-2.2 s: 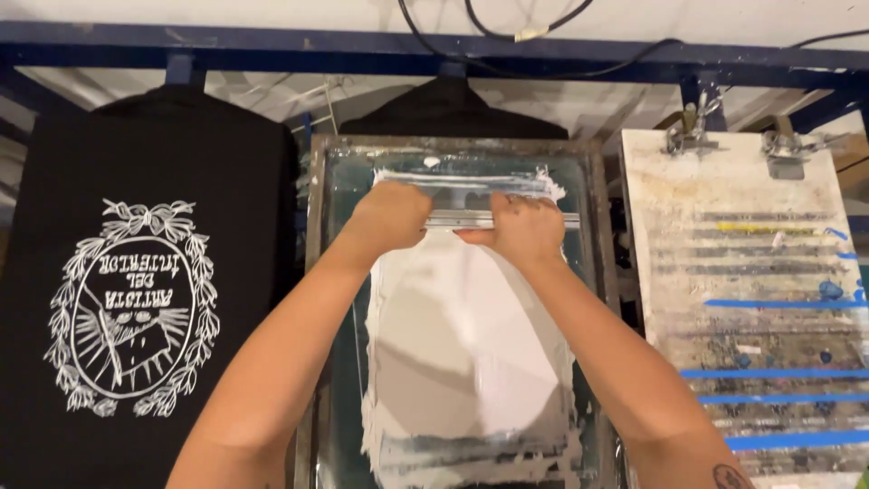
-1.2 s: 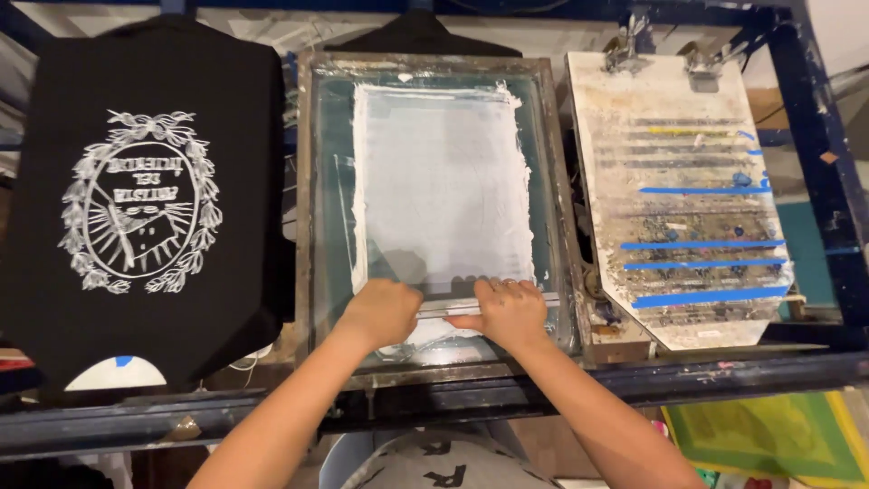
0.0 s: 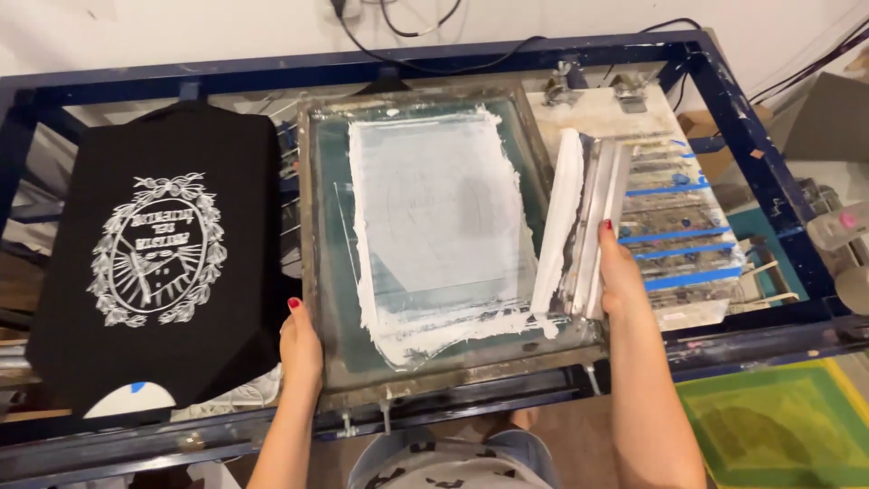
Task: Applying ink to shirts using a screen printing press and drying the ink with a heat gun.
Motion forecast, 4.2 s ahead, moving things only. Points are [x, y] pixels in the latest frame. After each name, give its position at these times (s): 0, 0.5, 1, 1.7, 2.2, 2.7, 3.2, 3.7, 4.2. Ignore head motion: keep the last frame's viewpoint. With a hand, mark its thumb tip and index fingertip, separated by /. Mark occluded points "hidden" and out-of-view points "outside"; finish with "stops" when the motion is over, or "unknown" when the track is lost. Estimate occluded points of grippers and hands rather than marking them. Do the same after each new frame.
metal squeegee with white ink: [587, 227] [806, 228] [825, 238] [639, 151] [648, 120] [695, 244] [718, 331] [821, 240] [802, 258]
screen printing frame with green mesh and white ink: [437, 238] [644, 238] [699, 241] [672, 241] [687, 237] [704, 237] [699, 235] [696, 242] [714, 240]
left hand: [292, 295]/[309, 310] [515, 316]/[523, 333] [586, 303]/[572, 312] [579, 351]/[558, 344] [598, 348]/[575, 342] [605, 336]/[584, 332] [601, 328]/[584, 322] [595, 327]/[576, 318] [597, 326]/[569, 311]
right hand: [602, 220]/[592, 243] [841, 222]/[804, 241] [864, 226]/[848, 248] [644, 161]/[654, 145] [645, 130]/[660, 119] [690, 258]/[714, 239] [724, 348]/[748, 323] [851, 219]/[842, 227] [832, 246]/[839, 247]

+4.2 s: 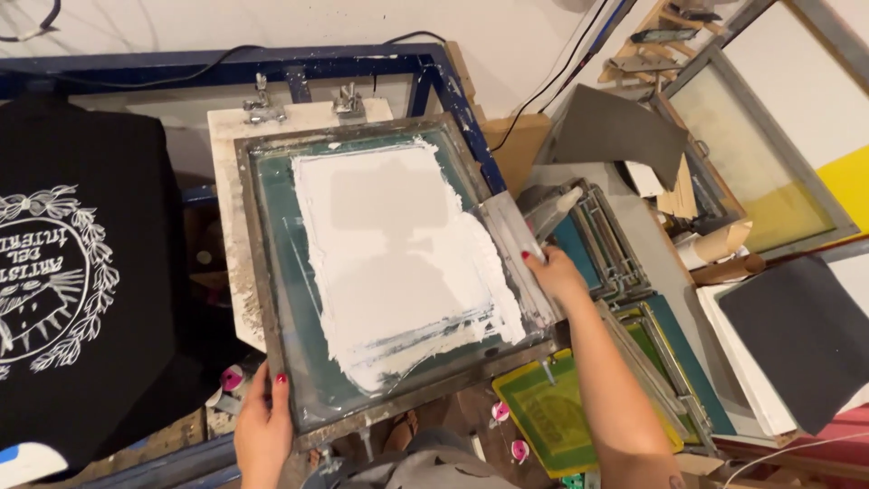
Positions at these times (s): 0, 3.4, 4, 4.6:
screen printing frame with green mesh and white ink: [394, 265] outside stops
left hand: [278, 379]/[268, 361] outside outside outside
right hand: [526, 252]/[545, 249] outside outside outside

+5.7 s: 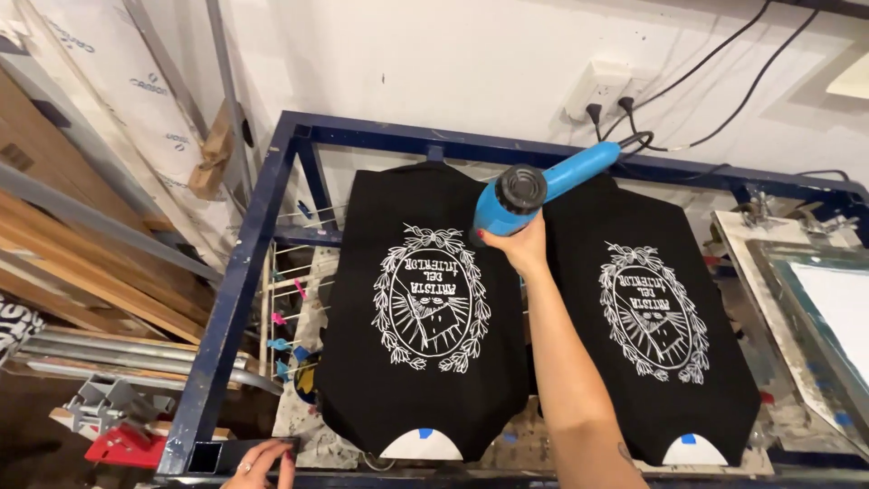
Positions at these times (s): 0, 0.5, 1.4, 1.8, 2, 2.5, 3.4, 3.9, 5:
blue heat gun: [515, 198] [535, 232] [519, 240] [484, 223] [467, 214] [421, 216] [417, 259] [446, 257] [490, 285]
right hand: [479, 231]/[514, 188] [502, 274]/[517, 243] [487, 277]/[509, 235] [449, 260]/[470, 219] [439, 259]/[455, 215] [405, 270]/[410, 226] [396, 307]/[402, 260] [416, 298]/[443, 246] [461, 338]/[466, 293]

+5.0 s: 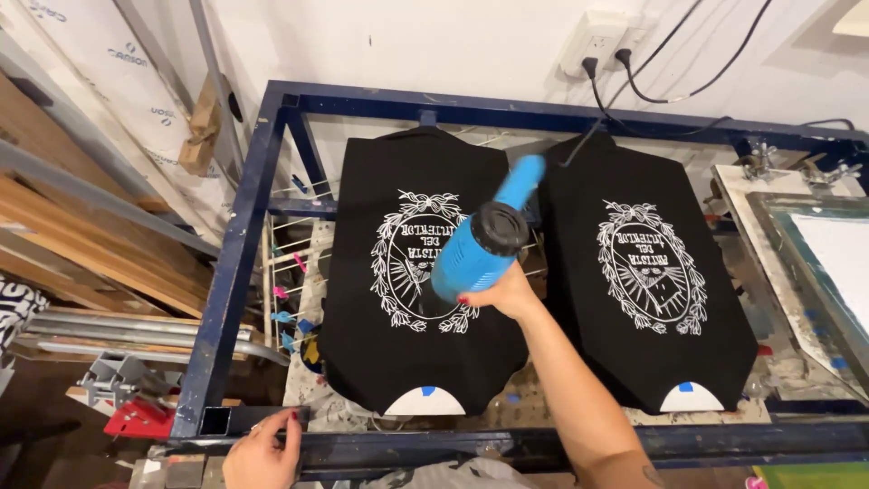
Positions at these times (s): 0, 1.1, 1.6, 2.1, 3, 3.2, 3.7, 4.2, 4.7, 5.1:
blue heat gun: [486, 244] [537, 243] [520, 260] [522, 251] [465, 254] [454, 248] [427, 210] [401, 193] [432, 214] [456, 223]
right hand: [459, 298]/[463, 254] [507, 290]/[521, 251] [494, 311]/[504, 258] [487, 291]/[507, 252] [440, 309]/[447, 263] [425, 296]/[434, 249] [398, 259]/[414, 216] [383, 246]/[392, 203] [403, 257]/[419, 215] [427, 266]/[450, 209]

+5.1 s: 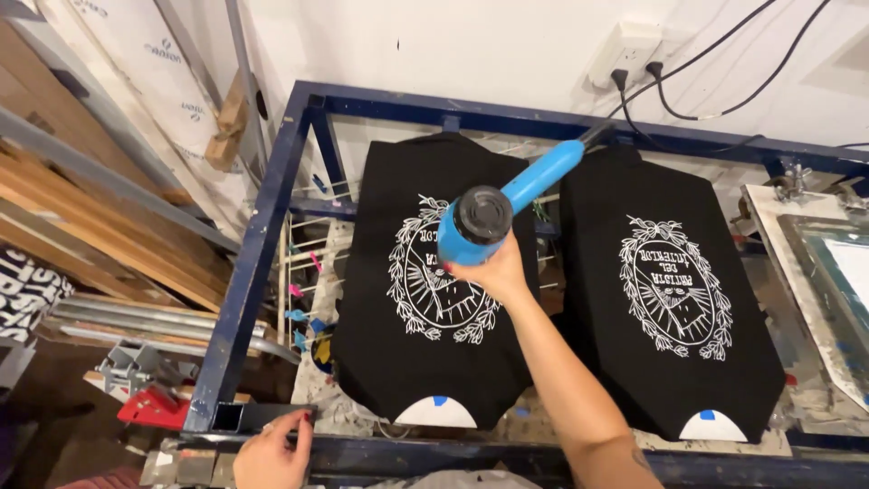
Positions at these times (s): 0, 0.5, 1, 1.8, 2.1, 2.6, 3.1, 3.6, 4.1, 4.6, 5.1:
blue heat gun: [478, 224] [498, 254] [569, 226] [539, 203] [523, 201] [522, 179] [483, 184] [478, 168] [441, 151] [453, 127] [475, 134]
right hand: [447, 266]/[473, 210] [479, 312]/[474, 264] [525, 262]/[559, 223] [514, 253]/[519, 213] [495, 250]/[505, 211] [484, 214]/[522, 173] [459, 232]/[470, 191] [439, 200]/[483, 161] [414, 194]/[432, 157] [423, 168]/[451, 124] [443, 166]/[484, 123]

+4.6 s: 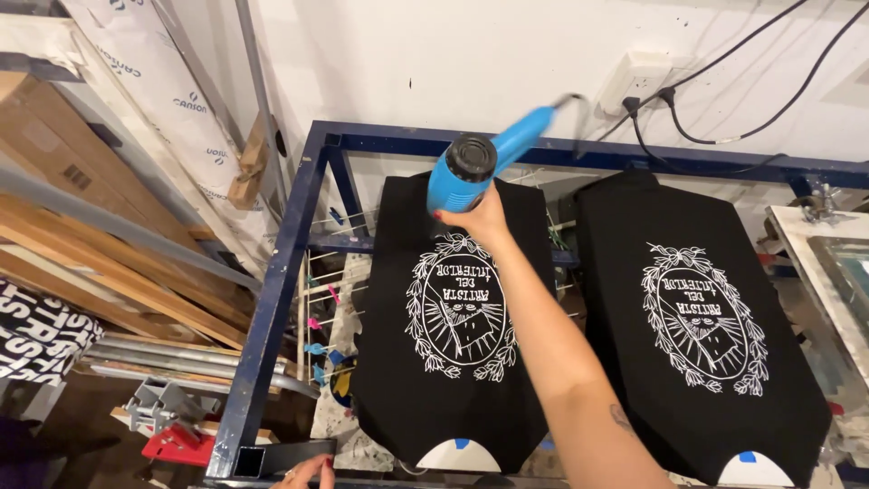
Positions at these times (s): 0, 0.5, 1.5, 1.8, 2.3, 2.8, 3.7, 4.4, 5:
blue heat gun: [466, 171] [488, 177] [522, 189] [530, 203] [560, 212] [568, 240] [558, 309] [501, 285] [456, 266]
right hand: [437, 213]/[464, 168] [457, 211]/[496, 166] [495, 232]/[513, 193] [505, 248]/[520, 210] [522, 244]/[559, 202] [535, 286]/[547, 253] [540, 366]/[536, 314] [478, 341]/[483, 294] [441, 323]/[443, 268]

